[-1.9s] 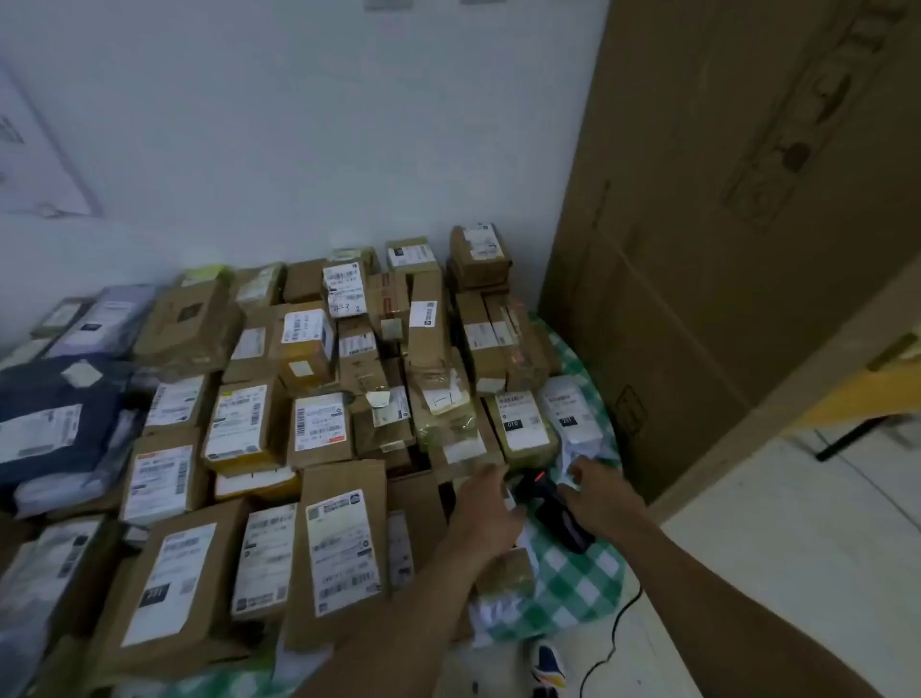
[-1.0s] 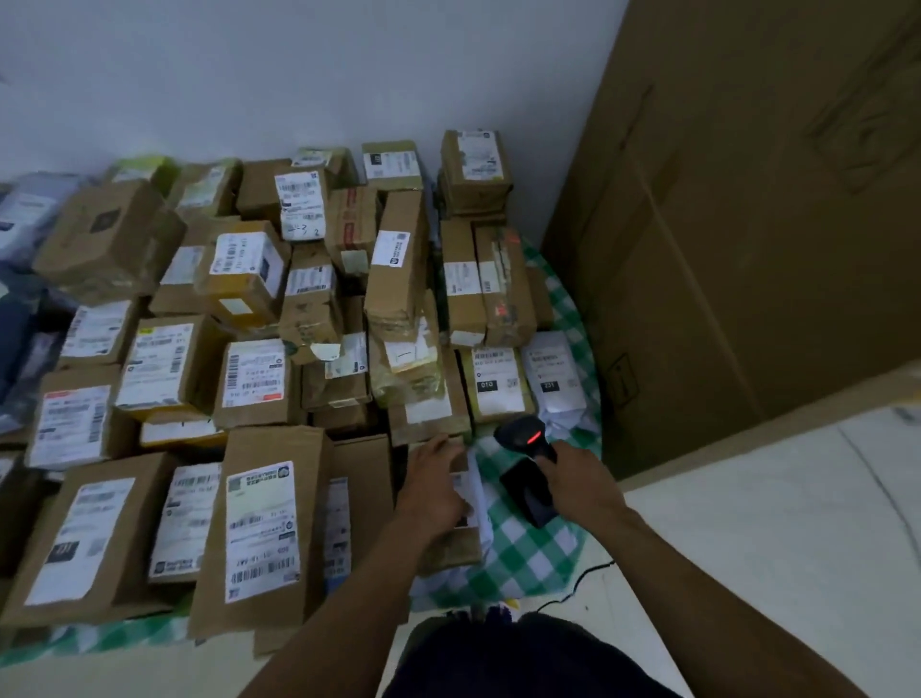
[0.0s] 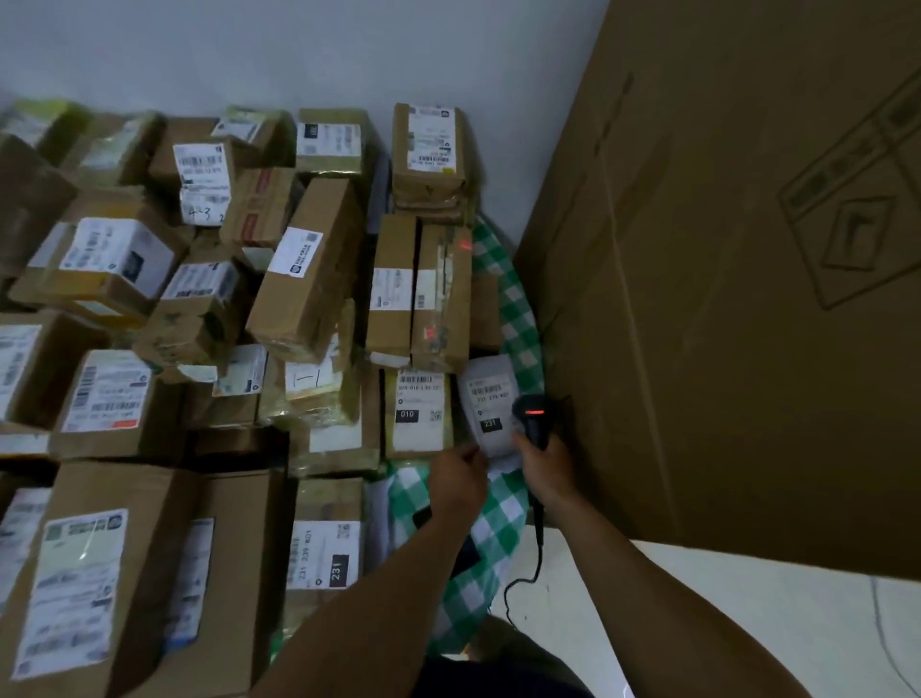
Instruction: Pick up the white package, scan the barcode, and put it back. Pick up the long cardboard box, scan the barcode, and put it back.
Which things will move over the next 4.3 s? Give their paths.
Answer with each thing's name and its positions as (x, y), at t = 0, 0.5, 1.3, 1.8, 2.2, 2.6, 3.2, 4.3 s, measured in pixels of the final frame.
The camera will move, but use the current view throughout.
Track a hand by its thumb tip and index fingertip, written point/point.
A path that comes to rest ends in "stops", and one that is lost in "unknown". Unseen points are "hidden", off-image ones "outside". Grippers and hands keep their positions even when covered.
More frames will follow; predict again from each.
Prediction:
black barcode scanner: (534, 420) (549, 432) (502, 390) (501, 393) (504, 393) (545, 391) (566, 441) (555, 388)
white plastic package: (491, 406) (513, 415) (428, 333) (438, 317) (440, 322) (466, 349) (515, 427) (517, 444)
left hand: (483, 459)/(489, 462) (498, 444)/(487, 446) (439, 388)/(394, 316) (453, 364)/(402, 301) (451, 372)/(405, 304) (474, 394)/(435, 330) (501, 449)/(495, 429) (459, 352)/(444, 299)
right hand: (512, 433)/(518, 436) (527, 446)/(542, 452) (477, 414)/(477, 411) (473, 403)/(479, 425) (476, 403)/(476, 412) (512, 396)/(508, 401) (534, 451)/(537, 450) (522, 404)/(529, 407)

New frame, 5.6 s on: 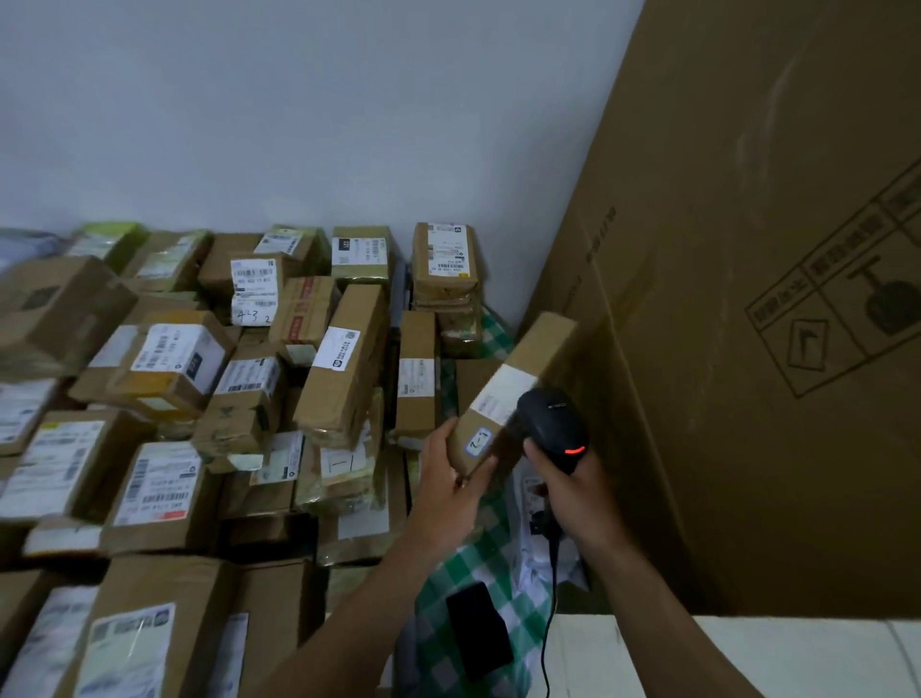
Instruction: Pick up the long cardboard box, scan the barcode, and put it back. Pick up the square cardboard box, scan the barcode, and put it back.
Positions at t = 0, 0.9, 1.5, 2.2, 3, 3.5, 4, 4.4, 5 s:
black barcode scanner: (553, 429) (542, 437) (554, 438) (586, 427) (581, 434) (574, 429) (565, 410) (568, 391) (567, 377)
long cardboard box with clear tape and stickers: (509, 393) (486, 364) (488, 355) (514, 363) (539, 403) (539, 428) stops
square cardboard box: (473, 380) (473, 380) (473, 380) (473, 380) (473, 380) (487, 381) (490, 383) (494, 356) (490, 362)
left hand: (492, 460)/(462, 417) (454, 420)/(445, 373) (462, 404)/(452, 360) (507, 417)/(491, 374) (543, 431)/(532, 417) (496, 415)/(481, 389) (496, 403)/(469, 398) (497, 380)/(475, 364) (506, 401)/(468, 362)
right hand: (525, 446)/(532, 430) (512, 468)/(521, 432) (533, 467)/(541, 446) (555, 443)/(566, 426) (557, 441)/(569, 436) (549, 438)/(557, 442) (539, 418)/(544, 421) (540, 399)/(545, 400) (510, 402)/(542, 369)

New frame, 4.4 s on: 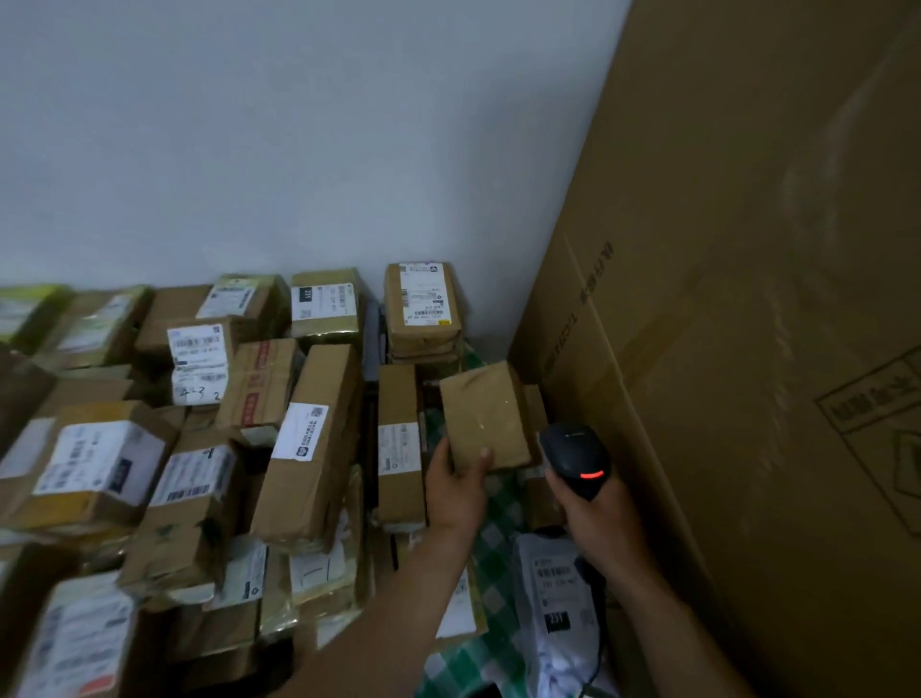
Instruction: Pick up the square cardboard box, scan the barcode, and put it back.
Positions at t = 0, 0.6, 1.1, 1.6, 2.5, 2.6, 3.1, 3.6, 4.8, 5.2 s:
black barcode scanner: (576, 459) (583, 468) (608, 491) (611, 493) (565, 505) (562, 506) (559, 508) (607, 493) (571, 578) (566, 578)
square cardboard box: (485, 417) (487, 458) (493, 468) (491, 481) (382, 405) (384, 409) (384, 416) (504, 511) (563, 592) (563, 592)
yellow-taped cardboard box: (456, 602) (456, 602) (456, 602) (456, 602) (456, 602) (456, 602) (456, 602) (456, 602) (438, 576) (479, 594)
left hand: (491, 448)/(464, 427) (514, 525)/(459, 455) (467, 540)/(451, 485) (474, 542)/(440, 473) (371, 476)/(331, 406) (372, 476)/(332, 408) (366, 480)/(333, 418) (485, 566)/(462, 505) (455, 616)/(437, 574) (501, 649)/(417, 555)
right hand: (544, 472)/(549, 471) (516, 508)/(549, 454) (548, 517)/(567, 477) (558, 516)/(577, 489) (521, 534)/(515, 517) (520, 534)/(517, 531) (514, 537)/(518, 536) (566, 512)/(562, 505) (535, 613)/(545, 572) (538, 610)/(546, 577)

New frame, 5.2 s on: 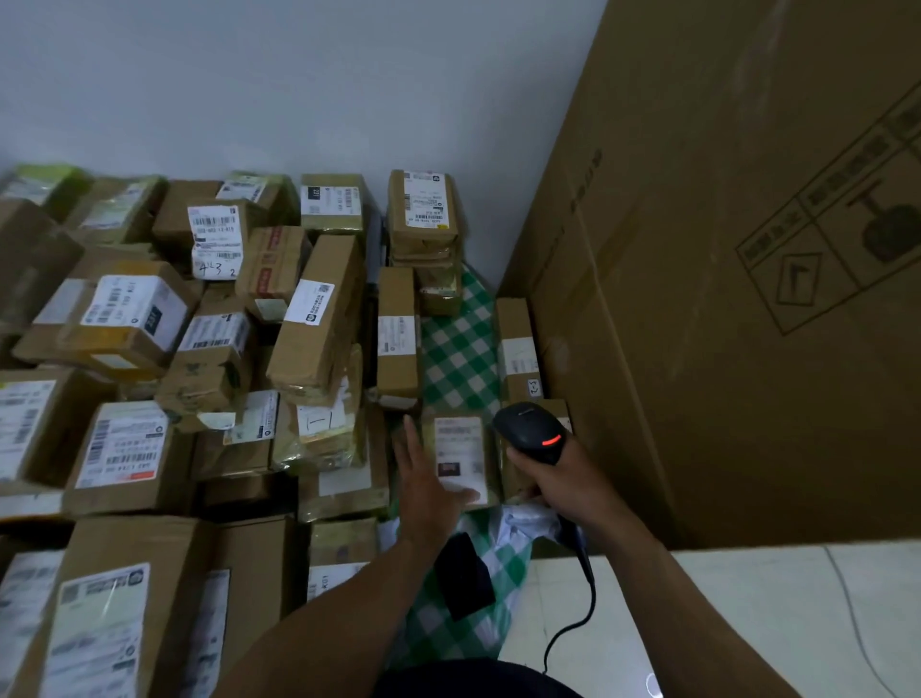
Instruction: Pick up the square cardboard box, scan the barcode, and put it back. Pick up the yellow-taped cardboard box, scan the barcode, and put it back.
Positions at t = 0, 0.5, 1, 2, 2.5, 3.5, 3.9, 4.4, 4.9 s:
black barcode scanner: (531, 433) (540, 441) (525, 408) (530, 334) (527, 336) (574, 354) (560, 358) (563, 365) (554, 367)
yellow-taped cardboard box: (459, 459) (459, 460) (455, 421) (461, 298) (453, 302) (527, 327) (521, 329) (514, 329) (484, 331)
left hand: (474, 500)/(409, 423) (462, 483)/(448, 459) (476, 457)/(437, 409) (462, 342)/(426, 285) (459, 344)/(426, 292) (508, 347)/(495, 336) (499, 357)/(493, 341) (509, 370)/(490, 339) (491, 369)/(478, 357)
right hand: (506, 453)/(516, 434) (517, 461)/(524, 439) (494, 429)/(501, 405) (497, 348)/(498, 351) (497, 353)/(498, 351) (549, 362)/(556, 354) (534, 370)/(536, 365) (536, 373)/(541, 360) (528, 374)/(535, 368)

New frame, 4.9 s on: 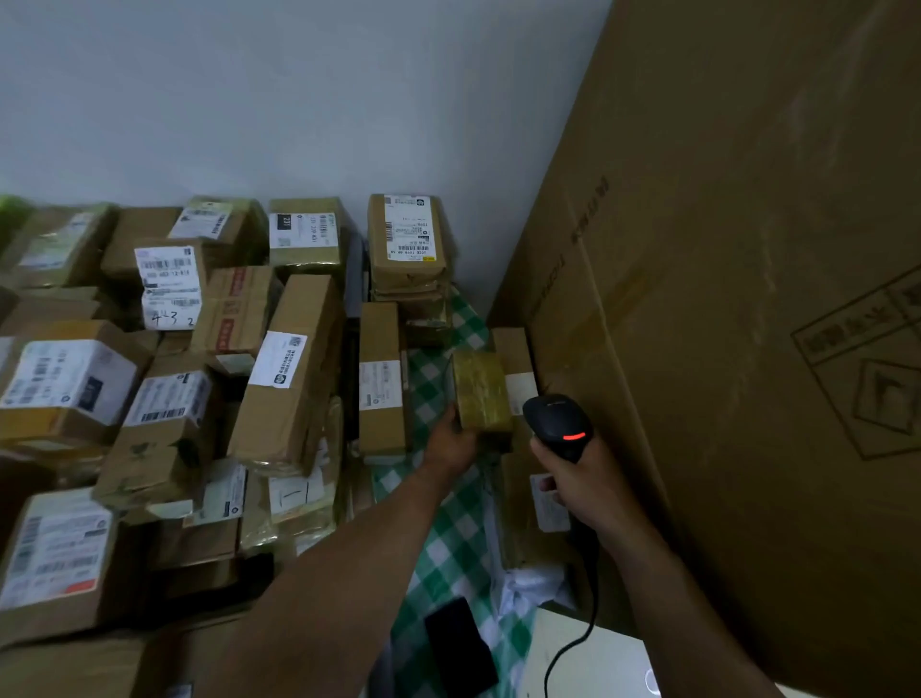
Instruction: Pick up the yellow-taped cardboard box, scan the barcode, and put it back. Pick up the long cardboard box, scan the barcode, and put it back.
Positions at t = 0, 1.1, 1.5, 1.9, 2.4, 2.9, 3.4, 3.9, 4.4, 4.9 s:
black barcode scanner: (560, 427) (522, 433) (526, 433) (560, 440) (562, 451) (533, 482) (532, 480) (592, 462) (590, 451) (544, 447)
yellow-taped cardboard box: (481, 393) (479, 413) stops
long cardboard box with white label: (381, 383) (383, 383) (435, 420) (481, 427) (453, 409) (426, 392) (428, 394) (498, 367) (529, 374) (532, 375)
left hand: (488, 418)/(473, 401) (410, 424)/(393, 394) (452, 499)/(405, 430) (472, 487)/(455, 441) (426, 470)/(410, 404) (400, 425)/(397, 379) (405, 429)/(401, 384) (502, 401)/(488, 387) (539, 413)/(525, 393) (421, 429)/(424, 411)
right hand: (531, 437)/(538, 427) (496, 455)/(507, 441) (490, 446)/(504, 425) (500, 477)/(513, 427) (520, 474)/(537, 431) (505, 514)/(516, 459) (506, 514)/(518, 455) (557, 482)/(577, 450) (557, 463)/(577, 435) (520, 470)/(533, 450)

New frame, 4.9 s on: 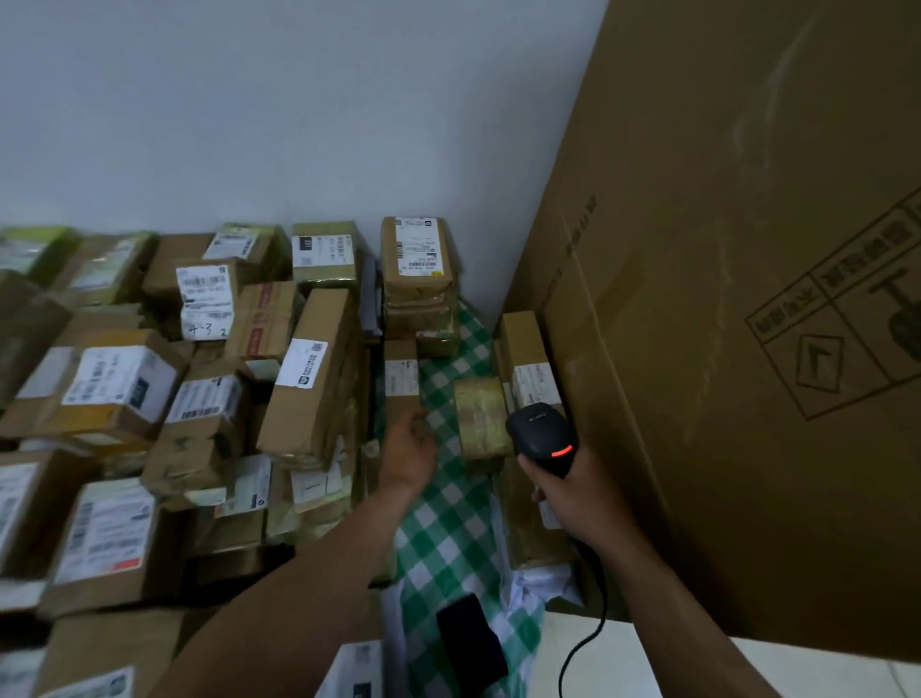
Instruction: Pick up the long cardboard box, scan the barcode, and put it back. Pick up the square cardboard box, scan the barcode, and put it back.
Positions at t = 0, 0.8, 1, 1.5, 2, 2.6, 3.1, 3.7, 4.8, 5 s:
black barcode scanner: (543, 440) (529, 444) (532, 443) (510, 472) (521, 491) (532, 490) (528, 489) (545, 460) (538, 498) (546, 500)
narrow cardboard box with white label: (401, 386) (416, 384) (411, 387) (433, 456) (442, 484) (449, 460) (446, 455) (424, 440) (456, 540) (466, 525)
left hand: (429, 429)/(431, 413) (454, 444)/(409, 408) (456, 441)/(413, 404) (482, 530)/(428, 444) (438, 467)/(422, 419) (433, 448)/(418, 399) (429, 448)/(414, 399) (420, 440)/(413, 425) (455, 537)/(452, 521) (467, 521)/(460, 504)
right hand: (521, 461)/(532, 444) (507, 466)/(520, 445) (510, 465)/(521, 443) (484, 500)/(499, 475) (497, 524)/(507, 477) (508, 521)/(518, 465) (505, 518)/(517, 463) (521, 484)/(530, 453) (512, 522)/(522, 486) (519, 525)/(528, 491)

